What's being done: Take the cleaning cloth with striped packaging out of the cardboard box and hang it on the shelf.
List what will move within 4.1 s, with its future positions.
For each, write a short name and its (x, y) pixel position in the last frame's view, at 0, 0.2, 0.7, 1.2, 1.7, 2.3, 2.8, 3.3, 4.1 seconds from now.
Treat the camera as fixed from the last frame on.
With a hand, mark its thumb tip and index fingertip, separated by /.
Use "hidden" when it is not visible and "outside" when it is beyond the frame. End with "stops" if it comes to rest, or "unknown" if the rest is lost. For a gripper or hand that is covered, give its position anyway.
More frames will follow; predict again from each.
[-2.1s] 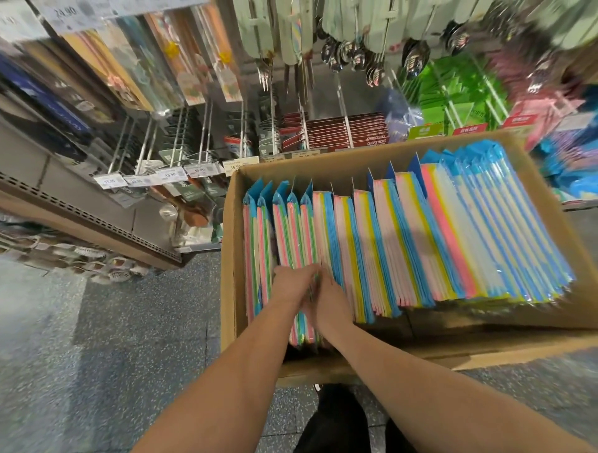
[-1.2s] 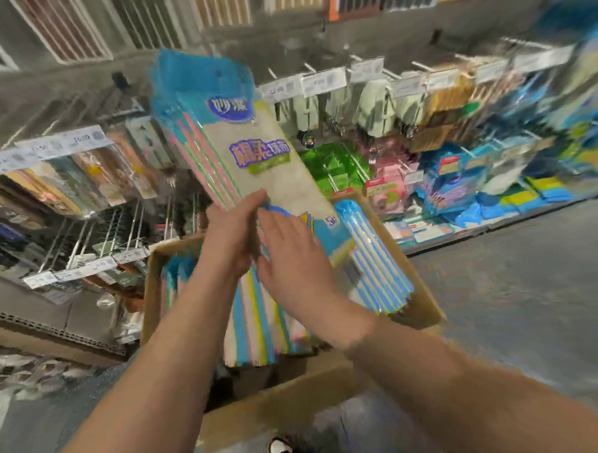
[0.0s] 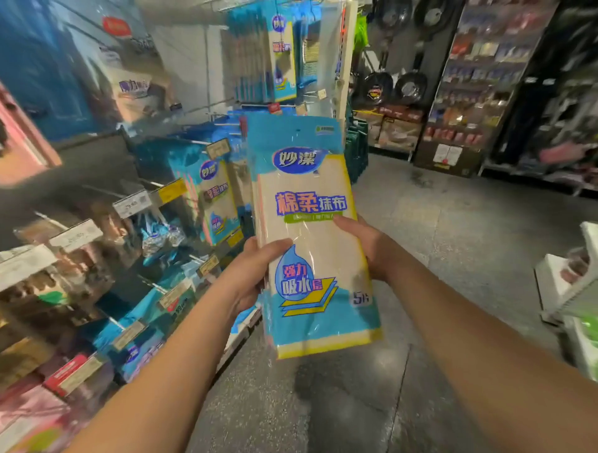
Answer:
teal cleaning cloth pack: (313, 234) (347, 188) (382, 138) (352, 105) (328, 87) (320, 69) (318, 54) (305, 55) (286, 56)
teal cleaning cloth pack: hidden hidden (345, 121) (320, 85) (303, 68) (297, 76) (296, 74) (293, 71) (289, 75)
left hand: (293, 242)/(280, 236) (322, 170)/(310, 184) (359, 122)/(357, 136) (333, 92)/(335, 106) (312, 75)/(315, 83) (296, 58)/(289, 67) (290, 58)/(283, 65) (287, 55)/(280, 62) (283, 60)/(275, 68)
right hand: (329, 221)/(324, 213) (362, 185)/(352, 184) (387, 132)/(377, 136) (361, 91)/(357, 96) (325, 46)/(327, 44) (317, 23)/(314, 11) (317, 7)/outside (308, 11)/(305, 0) (284, 40)/(291, 25)

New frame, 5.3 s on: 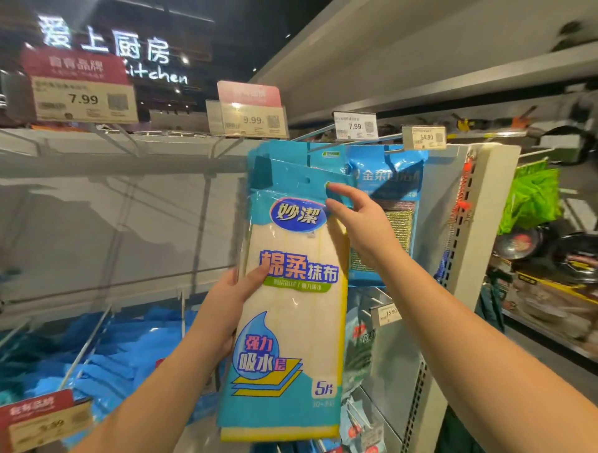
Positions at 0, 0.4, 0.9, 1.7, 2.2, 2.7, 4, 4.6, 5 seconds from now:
teal cleaning cloth pack: (292, 299) (332, 273) (339, 269) (345, 256) (327, 246) (322, 235) (327, 229) hidden hidden
teal cleaning cloth pack: hidden (261, 372) (266, 367) (276, 352) (262, 344) (226, 279) (271, 277) (324, 256) (336, 250)
white 7.99 price tag: (355, 126) (355, 126) (355, 126) (355, 126) (355, 126) (355, 126) (355, 126) (361, 113) (357, 121)
left hand: (269, 266)/(271, 270) (308, 260)/(317, 267) (313, 256)/(312, 265) (316, 242)/(326, 254) (305, 236)/(302, 248) (218, 244)/(212, 256) (249, 252)/(249, 258) (310, 230)/(305, 236) (320, 226)/(317, 232)
right hand: (325, 196)/(325, 183) (347, 174)/(359, 152) (354, 164)/(369, 138) (355, 160)/(361, 140) (338, 190)/(360, 171) (330, 201)/(346, 171) (325, 194)/(333, 182) (367, 143)/(360, 132) (355, 155)/(346, 137)

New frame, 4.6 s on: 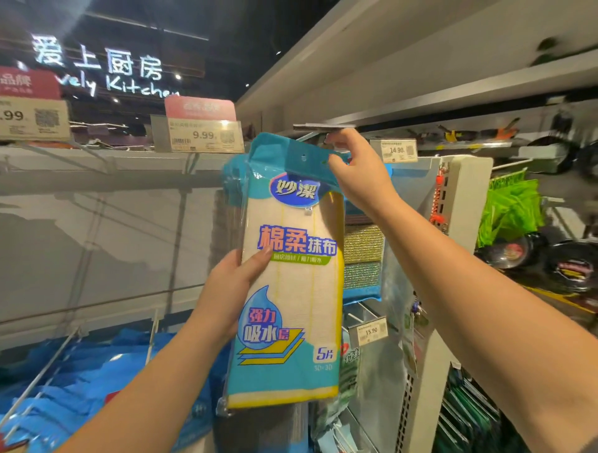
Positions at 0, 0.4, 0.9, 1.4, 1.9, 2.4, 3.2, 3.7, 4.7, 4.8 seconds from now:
teal cleaning cloth pack: (290, 276) (303, 268) (298, 264) (288, 251) (285, 243) (288, 252) stops
white 7.99 price tag: (323, 126) (322, 135) (320, 140) stops
left hand: (272, 249)/(271, 254) (284, 244)/(284, 249) (280, 243)/(278, 248) (267, 261)/(255, 259) (266, 258)/(254, 257) (205, 361)/(199, 356) unknown
right hand: (333, 157)/(326, 145) (322, 169)/(314, 150) (314, 253)/(332, 224) (299, 261)/(316, 232) (295, 259)/(312, 233) (304, 345)/(315, 322) unknown

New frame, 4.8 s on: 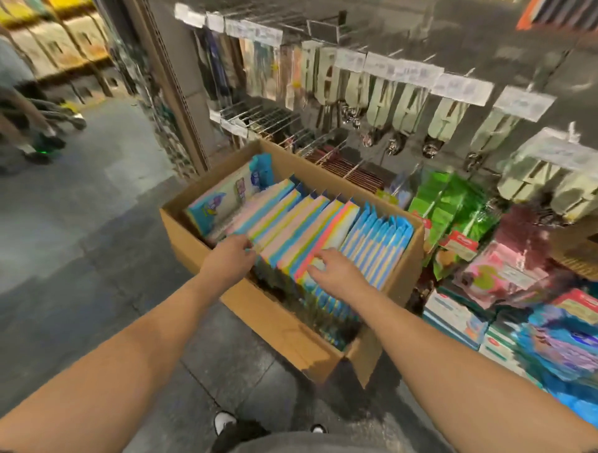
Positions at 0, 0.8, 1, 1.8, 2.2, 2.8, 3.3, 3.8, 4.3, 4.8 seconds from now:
teal cleaning cloth pack: (235, 196) (239, 171) (234, 191) (235, 172) (303, 171) outside hidden hidden hidden hidden
teal cleaning cloth pack: hidden hidden (233, 185) (227, 161) (279, 152) hidden hidden hidden hidden hidden
left hand: (252, 249)/(248, 250) (230, 198)/(228, 186) (233, 203)/(230, 193) (226, 179)/(223, 171) (276, 186)/(285, 174) outside unknown
right hand: (308, 266)/(316, 254) (222, 217)/(223, 221) (211, 219)/(228, 222) (218, 200)/(227, 195) (343, 204)/(360, 206) unknown

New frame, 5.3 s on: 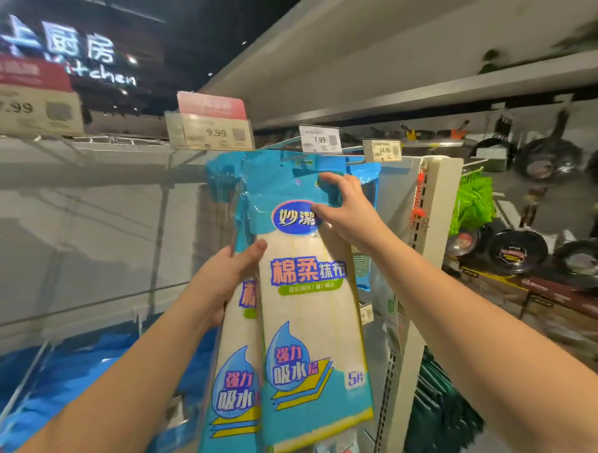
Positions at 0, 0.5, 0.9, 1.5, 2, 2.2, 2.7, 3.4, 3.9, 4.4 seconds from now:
teal cleaning cloth pack: (310, 299) (336, 271) (334, 261) (312, 256) (295, 243) (295, 245) (329, 251) hidden hidden hidden
teal cleaning cloth pack: (236, 346) (256, 329) (256, 319) (246, 314) (195, 326) (211, 321) (277, 299) (314, 263) (309, 260) (289, 246)
white 7.99 price tag: (320, 140) (320, 140) (320, 140) (320, 140) (320, 140) (320, 140) (324, 126) (318, 112) (320, 138) (320, 138)
left hand: (267, 243)/(267, 250) (288, 221)/(274, 235) (284, 212)/(276, 228) (272, 215)/(254, 239) (184, 233)/(179, 245) (193, 234)/(193, 242) (262, 222)/(258, 228) (299, 187)/(289, 199) (287, 192)/(278, 203) (280, 243)/(227, 233)
right hand: (309, 205)/(317, 176) (322, 179)/(326, 153) (321, 171)/(323, 147) (312, 201)/(324, 178) (297, 204)/(309, 177) (298, 205)/(309, 176) (344, 154)/(338, 131) (325, 168)/(313, 150) (324, 211)/(332, 184) (304, 269)/(320, 232)

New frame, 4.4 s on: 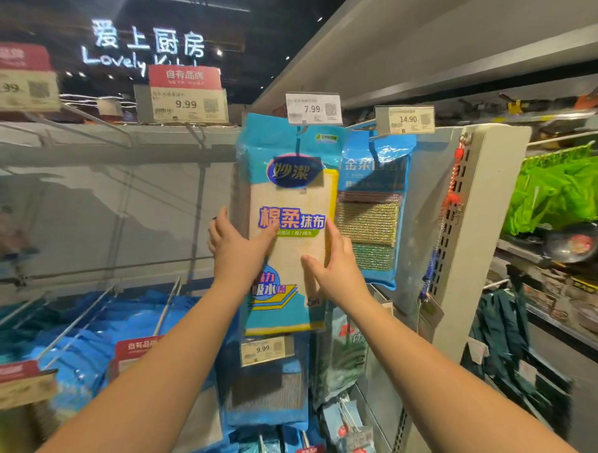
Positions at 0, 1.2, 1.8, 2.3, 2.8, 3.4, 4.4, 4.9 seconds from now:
right hand: (304, 254)/(329, 217) outside unknown

